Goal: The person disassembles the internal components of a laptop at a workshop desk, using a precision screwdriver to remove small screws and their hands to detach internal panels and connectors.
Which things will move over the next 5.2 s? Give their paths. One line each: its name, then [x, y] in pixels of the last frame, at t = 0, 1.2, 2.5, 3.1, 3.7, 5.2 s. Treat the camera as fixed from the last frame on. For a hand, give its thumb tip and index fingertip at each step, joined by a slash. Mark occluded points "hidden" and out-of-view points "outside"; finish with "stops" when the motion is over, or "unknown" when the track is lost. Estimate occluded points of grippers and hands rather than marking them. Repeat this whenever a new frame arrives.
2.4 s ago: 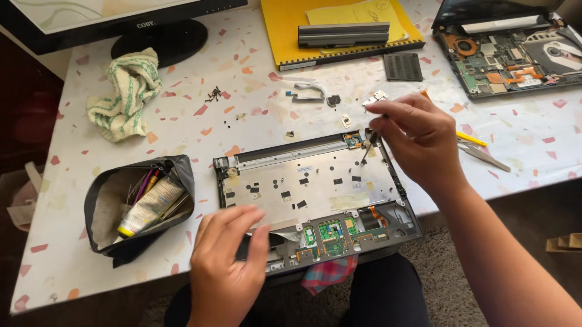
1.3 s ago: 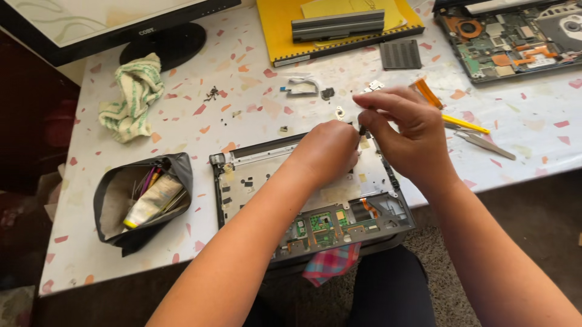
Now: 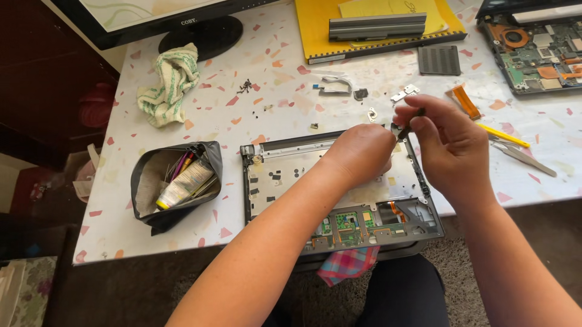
black precision screwdriver: [404, 133] [416, 121] [495, 127] [479, 132] [479, 123] [386, 150]
left hand: [379, 156]/[377, 158] [386, 154]/[379, 154] [368, 154]/[371, 151] [212, 131]/[233, 132] [237, 117]/[249, 119] [340, 165]/[349, 163]
right hand: [419, 119]/[409, 102] [401, 125]/[419, 93] [476, 128]/[486, 122] [475, 130]/[481, 120] [460, 128]/[484, 109] [375, 166]/[402, 110]

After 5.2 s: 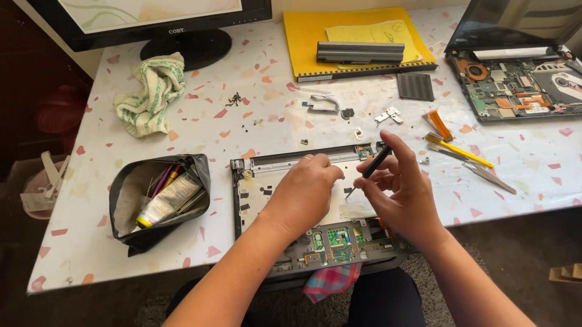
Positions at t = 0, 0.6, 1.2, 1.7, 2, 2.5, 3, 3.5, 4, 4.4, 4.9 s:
black precision screwdriver: [371, 168] [388, 171] [390, 173] [385, 174] [387, 181] [382, 183] [381, 176] [387, 177] [398, 173] [432, 165] [370, 169]
left hand: [327, 181]/[335, 179] [357, 193]/[369, 192] [356, 190]/[370, 190] [353, 193]/[368, 193] [355, 190]/[368, 190] [378, 191]/[372, 197] [379, 196]/[361, 195] [376, 190]/[368, 190] [367, 193]/[362, 193] [287, 150]/[287, 156] [218, 142]/[225, 147]
right hand: [360, 183]/[387, 131] [380, 182]/[409, 134] [382, 184]/[409, 138] [379, 183]/[401, 140] [383, 174]/[388, 160] [381, 175]/[379, 157] [390, 168]/[375, 150] [371, 185]/[376, 167] [381, 186]/[387, 165] [407, 176]/[416, 159] [356, 191]/[392, 132]

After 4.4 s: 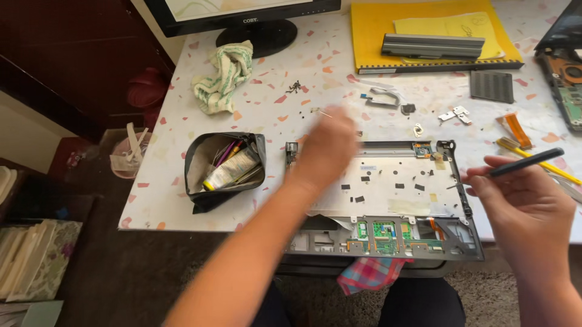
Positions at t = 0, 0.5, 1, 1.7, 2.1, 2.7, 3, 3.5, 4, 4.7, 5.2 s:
black precision screwdriver: [507, 168] [433, 165] [422, 168] [421, 171] [420, 170] [457, 163] [456, 161] [402, 157] [370, 165] [379, 165] [380, 167]
left hand: [344, 139]/[343, 144] [279, 125]/[283, 131] [344, 139]/[347, 140] [411, 187]/[412, 186] [410, 187]/[405, 187] [400, 191]/[391, 193] [305, 133]/[311, 130] [277, 120]/[269, 125] [361, 170]/[369, 166] [378, 174]/[376, 181] [376, 174]/[371, 182]
right hand: [475, 177]/[488, 161] [414, 186]/[464, 128] [409, 186]/[438, 145] [426, 165]/[418, 144] [399, 180]/[407, 163] [432, 172]/[445, 153] [432, 179]/[472, 133] [384, 171]/[430, 124] [367, 158]/[369, 147] [384, 151]/[383, 140] [386, 151]/[372, 141]

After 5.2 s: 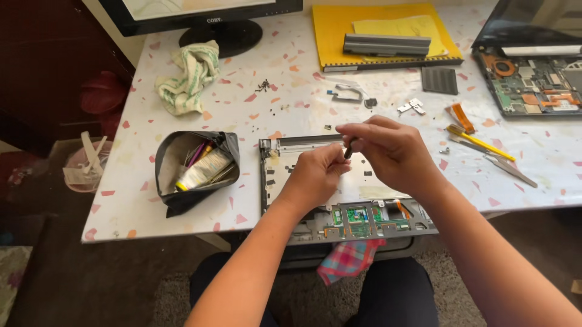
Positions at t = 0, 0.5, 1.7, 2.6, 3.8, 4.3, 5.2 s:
black precision screwdriver: [348, 153] [345, 152] [351, 148] [357, 156] [378, 155] [364, 160] [333, 170]
left hand: [346, 163]/[342, 170] [346, 163]/[346, 168] [345, 166]/[348, 166] [338, 172]/[339, 169] [261, 125]/[257, 129] [260, 116]/[257, 121] [316, 179]/[327, 168]
right hand: [353, 138]/[340, 129] [347, 144]/[369, 157] [354, 158]/[346, 104] [341, 163]/[344, 155] [360, 173]/[401, 119] [346, 181]/[385, 127] [340, 161]/[326, 151]

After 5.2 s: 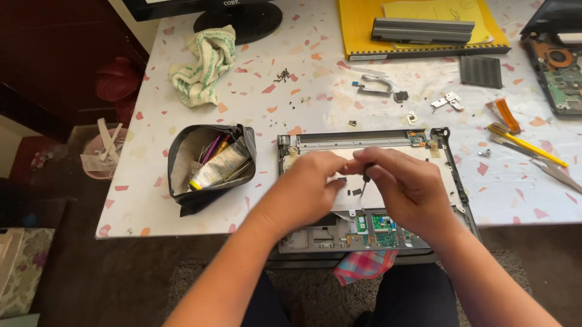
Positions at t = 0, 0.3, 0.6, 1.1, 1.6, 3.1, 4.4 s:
black precision screwdriver: [366, 177] [375, 174] [380, 173] [386, 173] [433, 164] [357, 165] [361, 162]
left hand: [343, 184]/[355, 172] [370, 188]/[374, 195] [377, 186]/[367, 192] [363, 194]/[359, 196] [340, 165]/[335, 160] [349, 182]/[347, 185] [341, 184]/[343, 181]
right hand: [374, 168]/[358, 156] [387, 164]/[370, 150] [364, 183]/[371, 155] [365, 189]/[371, 164] [408, 175]/[414, 156] [357, 159]/[359, 147] [346, 174]/[343, 151]

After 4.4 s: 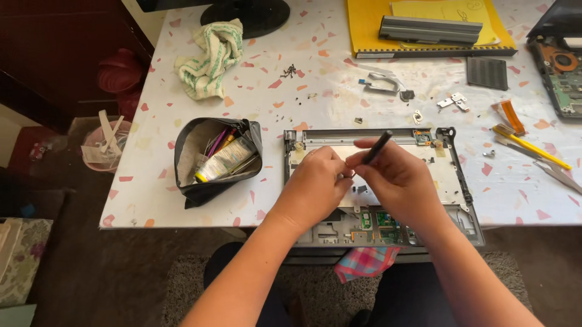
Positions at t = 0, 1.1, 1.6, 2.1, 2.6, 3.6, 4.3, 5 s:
black precision screwdriver: [368, 157] [348, 139] [331, 147] [316, 153] [325, 147] [360, 132] [328, 162] [313, 176]
left hand: [347, 179]/[348, 176] [273, 113]/[275, 119] [308, 157]/[319, 154] [322, 164]/[316, 169] [324, 159]/[321, 166] [285, 109]/[284, 118] [301, 185]/[308, 183] [319, 192]/[314, 192]
right hand: [353, 169]/[350, 146] [339, 152]/[369, 96] [327, 157]/[342, 109] [320, 145]/[301, 138] [316, 159]/[318, 117] [344, 148]/[366, 101] [318, 181]/[336, 123] [312, 173]/[304, 167]

